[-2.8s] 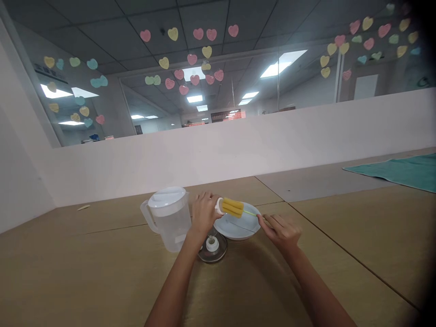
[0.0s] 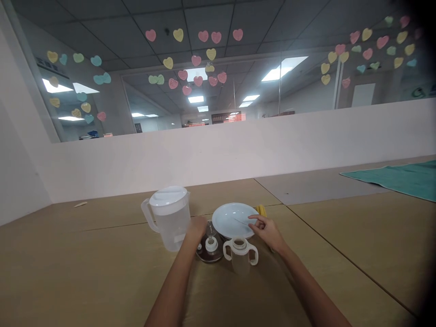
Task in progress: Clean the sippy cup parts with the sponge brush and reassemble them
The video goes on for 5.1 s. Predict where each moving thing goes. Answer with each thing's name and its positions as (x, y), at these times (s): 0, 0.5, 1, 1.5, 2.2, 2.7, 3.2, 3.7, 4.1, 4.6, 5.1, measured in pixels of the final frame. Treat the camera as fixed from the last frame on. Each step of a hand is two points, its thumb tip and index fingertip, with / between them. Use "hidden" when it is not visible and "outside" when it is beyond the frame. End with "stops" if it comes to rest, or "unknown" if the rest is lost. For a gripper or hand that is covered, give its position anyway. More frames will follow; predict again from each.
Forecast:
thin wire straw brush: (240, 222) (238, 222) (238, 218) (236, 197) (241, 189) (235, 190) (230, 192) (226, 195) (221, 197) (213, 201) (238, 203)
clear spout with straw: (200, 247) (204, 229) (209, 213) (225, 203) (225, 203) (228, 203) (233, 203) (229, 199) (221, 202) (238, 204) (235, 206)
left hand: (207, 226)/(206, 230) (209, 226)/(209, 228) (203, 215)/(203, 215) (225, 209)/(230, 210) (224, 206)/(228, 208) (231, 203)/(235, 205) (235, 207)/(239, 208) (230, 199)/(235, 205) (228, 199)/(233, 204) (236, 205)/(237, 207) (232, 208)/(235, 207)
right hand: (250, 224)/(248, 219) (248, 224)/(246, 224) (244, 220)/(240, 220) (234, 191)/(234, 204) (235, 186)/(234, 199) (229, 188)/(229, 200) (237, 181)/(238, 199) (228, 187)/(230, 203) (222, 190)/(230, 204) (241, 187)/(254, 209) unknown

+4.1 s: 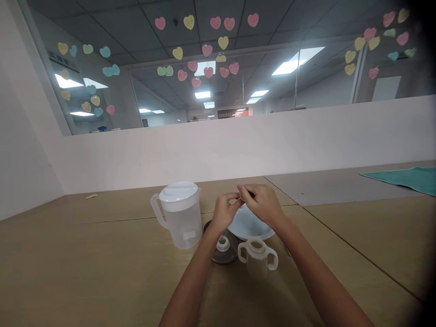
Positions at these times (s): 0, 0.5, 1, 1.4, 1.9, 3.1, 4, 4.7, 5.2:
thin wire straw brush: (262, 197) (265, 200) (265, 202) (265, 203) (257, 217) hidden hidden hidden hidden
clear spout with straw: (238, 200) (256, 202) (252, 205) (252, 215) (252, 228) (260, 215) hidden hidden hidden
white screw-on collar lid: (223, 243) (223, 243) (223, 243) (223, 243) (223, 243) (223, 243) (227, 236) (281, 260) (265, 216)
left hand: (245, 197)/(250, 203) (253, 204)/(254, 206) (247, 206)/(250, 206) (244, 223)/(247, 227) (250, 210)/(250, 210) (257, 224)/(264, 226) (222, 235)/(224, 236) (273, 253)/(274, 253) (244, 234)/(237, 216)
right hand: (239, 187)/(248, 203) (269, 184)/(283, 209) unknown

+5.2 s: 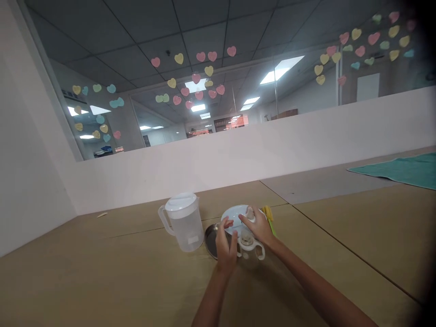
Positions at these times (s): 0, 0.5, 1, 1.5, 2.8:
white screw-on collar lid: (250, 214) (243, 236) (242, 238) (241, 237) (247, 234)
left hand: (235, 231)/(229, 217) (248, 248)/(234, 226) (249, 249)/(236, 233) stops
right hand: (241, 215)/(245, 214) (237, 233)/(241, 231) (245, 231)/(245, 234) (251, 234)/(249, 241) (242, 234)/(250, 233)

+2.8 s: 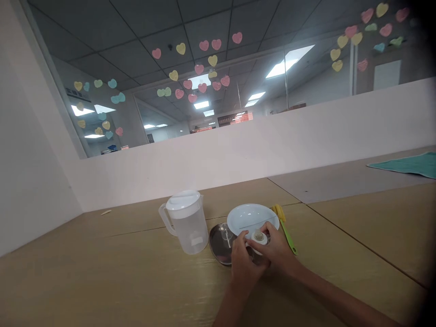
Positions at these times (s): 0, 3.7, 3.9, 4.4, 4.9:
clear dome cap: (224, 236) (239, 219) (252, 225) (259, 231) (259, 230)
left hand: (263, 256)/(247, 233) (245, 228)/(231, 213) (258, 233)/(246, 214) (263, 243)/(252, 222) (263, 242)/(252, 221)
right hand: (252, 238)/(261, 236) (266, 198)/(259, 179) (252, 210)/(245, 209) (264, 223)/(254, 221) (266, 223)/(254, 219)

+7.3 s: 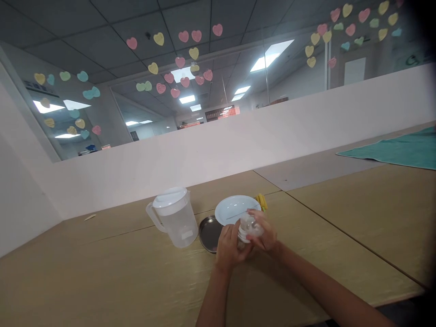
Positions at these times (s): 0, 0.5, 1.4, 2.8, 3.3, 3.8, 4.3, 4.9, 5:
white screw-on collar lid: (245, 232) (245, 229) (242, 227) (243, 224) (247, 215) (255, 190) (251, 207) (247, 210) (248, 209)
clear dome cap: (250, 223) (254, 203) (250, 213) hidden hidden (240, 218) stops
left hand: (251, 243)/(242, 221) (252, 241)/(241, 220) (249, 238)/(237, 217) stops
right hand: (247, 235)/(250, 216) (255, 207)/(250, 196) (251, 207)/(247, 201) (254, 220)/(247, 208) (245, 221)/(246, 208) (253, 195)/(258, 187) (249, 209)/(250, 205) (242, 213)/(245, 207) (242, 210)/(244, 206)

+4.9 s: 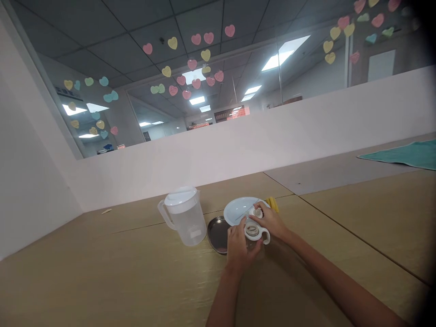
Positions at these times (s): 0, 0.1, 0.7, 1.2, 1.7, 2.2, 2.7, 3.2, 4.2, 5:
translucent pitcher with white lid: (186, 216) (186, 216) (186, 216) (186, 216) (186, 216) (187, 215) (187, 212) (203, 206) (210, 210) (205, 206)
left hand: (261, 240)/(247, 218) (261, 240)/(247, 218) (260, 239)/(247, 218) (261, 240)/(247, 218) (261, 242)/(242, 216) (204, 223)/(178, 225) (202, 222)/(174, 222) (211, 222)/(190, 212) (213, 225)/(203, 212) (213, 224)/(189, 215)
right hand: (252, 214)/(255, 209) (252, 212)/(254, 208) (256, 204)/(261, 209) (255, 208)/(264, 207) (261, 211)/(250, 206) (259, 212)/(257, 202) (258, 214)/(256, 216) (269, 203)/(264, 205) (282, 209)/(278, 209) (280, 209)/(278, 211)

